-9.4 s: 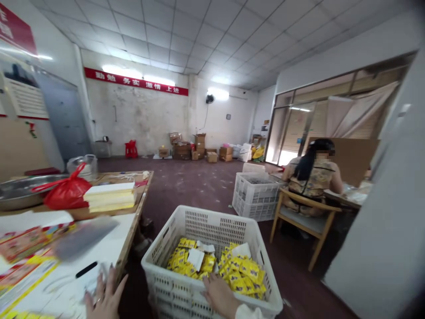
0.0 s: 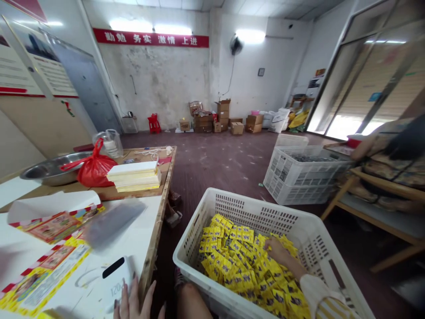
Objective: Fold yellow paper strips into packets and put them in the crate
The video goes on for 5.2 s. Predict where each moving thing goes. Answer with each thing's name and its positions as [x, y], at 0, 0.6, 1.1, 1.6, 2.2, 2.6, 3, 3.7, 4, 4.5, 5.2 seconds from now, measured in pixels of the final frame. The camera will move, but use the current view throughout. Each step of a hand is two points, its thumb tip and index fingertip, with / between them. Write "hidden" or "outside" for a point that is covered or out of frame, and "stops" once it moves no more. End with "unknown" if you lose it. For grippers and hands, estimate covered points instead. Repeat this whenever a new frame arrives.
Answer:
right hand: [267, 249]/[266, 249] [256, 240]/[257, 237] outside/[277, 295] [245, 292]/[239, 269] outside outside outside outside unknown

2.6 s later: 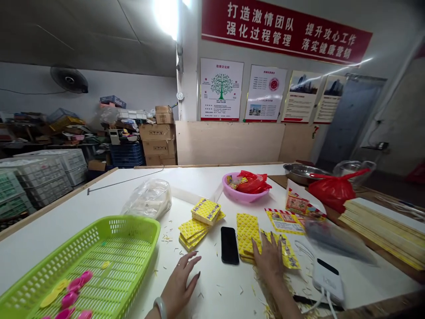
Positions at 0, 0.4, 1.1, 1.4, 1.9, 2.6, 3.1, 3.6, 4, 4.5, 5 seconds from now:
yellow patterned paper strip: [248, 233] [248, 233] [249, 235] [243, 246] [210, 296] [210, 298] [210, 300] [216, 289] [216, 292] [217, 291] [223, 295]
left hand: [194, 275]/[201, 260] [197, 263]/[200, 246] [195, 265]/[200, 247] [189, 251]/[192, 238] [206, 278]/[202, 259] [204, 267]/[203, 272] [203, 267]/[202, 274] [205, 280]/[203, 265] [216, 303]/[212, 305] [214, 303]/[213, 308] [215, 304]/[216, 298]
right hand: [256, 240]/[264, 235] [249, 230]/[262, 228] [243, 214]/[260, 212] [228, 219]/[246, 211] [219, 266]/[219, 254] [209, 266]/[206, 267] [205, 257]/[209, 271] [238, 255]/[242, 259] [224, 300]/[217, 290] [220, 290]/[218, 294] [251, 262]/[262, 260]

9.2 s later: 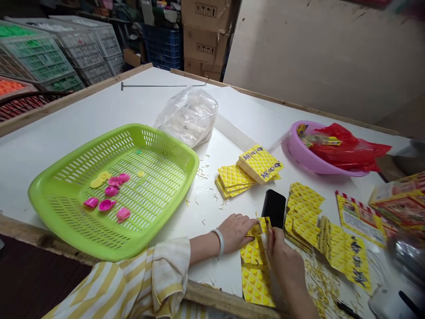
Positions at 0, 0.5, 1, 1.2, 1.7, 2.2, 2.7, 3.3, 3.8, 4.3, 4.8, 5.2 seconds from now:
yellow patterned paper strip: [253, 264] [251, 264] [250, 266] [249, 266] [250, 272] [245, 260] [244, 263] [243, 256] [244, 258] [249, 261] [250, 262] [253, 264]
yellow paper strip with purple lettering: [266, 241] [260, 243] [262, 246] [257, 244] [258, 242] [259, 239] [260, 244] [259, 241] [257, 242] [258, 248] stops
left hand: [255, 240]/[256, 225] [255, 238]/[253, 228] [255, 239]/[253, 229] [253, 238]/[249, 234] [257, 272]/[250, 242] [253, 249]/[254, 248] [252, 253]/[252, 247] [252, 252]/[250, 244] [252, 251]/[253, 243] [245, 251]/[251, 251] [238, 250]/[245, 256] [251, 259]/[261, 257]
right hand: [269, 234]/[272, 236] [262, 236]/[263, 235] [261, 233]/[260, 235] [257, 234]/[258, 236] [257, 232]/[259, 235] [259, 237]/[261, 239] [260, 236]/[264, 240] [261, 237]/[264, 238] [256, 238]/[263, 229] [259, 269]/[255, 277] [259, 272]/[252, 278] [256, 272]/[251, 275]

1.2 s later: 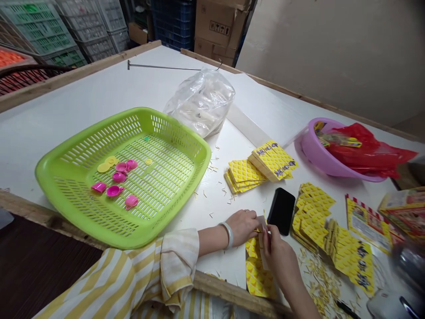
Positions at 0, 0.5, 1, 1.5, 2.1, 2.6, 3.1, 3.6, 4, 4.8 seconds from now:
yellow patterned paper strip: [256, 262] [258, 268] [253, 256] [252, 259] [251, 252] [252, 254] [257, 257] [256, 258] [260, 260] [265, 256]
left hand: [260, 235]/[255, 230] [262, 267]/[256, 238] [259, 246]/[259, 244] [258, 248]/[257, 243] [258, 248]/[256, 240] [258, 247]/[259, 239] [251, 246]/[257, 246] [245, 245]/[251, 251] [258, 255]/[268, 254] [259, 243]/[267, 243]
right hand: [265, 231]/[264, 233] [265, 229]/[265, 231] [265, 234]/[267, 236] [267, 233]/[270, 237] [267, 234]/[270, 235] [264, 235]/[271, 226] [266, 265]/[260, 272] [264, 268]/[257, 273] [261, 268]/[256, 269] [268, 258]/[265, 243]

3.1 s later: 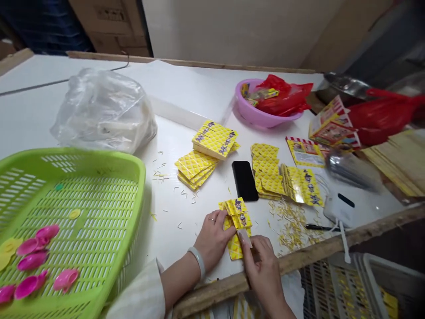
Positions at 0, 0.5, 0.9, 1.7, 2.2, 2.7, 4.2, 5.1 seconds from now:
yellow patterned paper strip: [234, 241] [234, 240] [238, 241] [238, 235] [238, 237] [242, 237] [237, 238] [234, 250]
yellow paper strip with purple lettering: [240, 222] [238, 223] [240, 223] [240, 225] [239, 225] [241, 227] [235, 226] [232, 236]
left hand: [230, 230]/[235, 227] [224, 234]/[231, 236] [236, 238]/[243, 230] [233, 226]/[240, 220] [231, 222]/[238, 215] [235, 233]/[239, 224] [228, 231]/[236, 226] [226, 241]/[230, 239]
right hand: [245, 242]/[244, 250] [246, 243]/[242, 252] [245, 244]/[241, 249] [246, 233]/[238, 221] [240, 221]/[237, 220] [248, 233]/[240, 221] [244, 237]/[235, 228] [241, 243]/[232, 239]

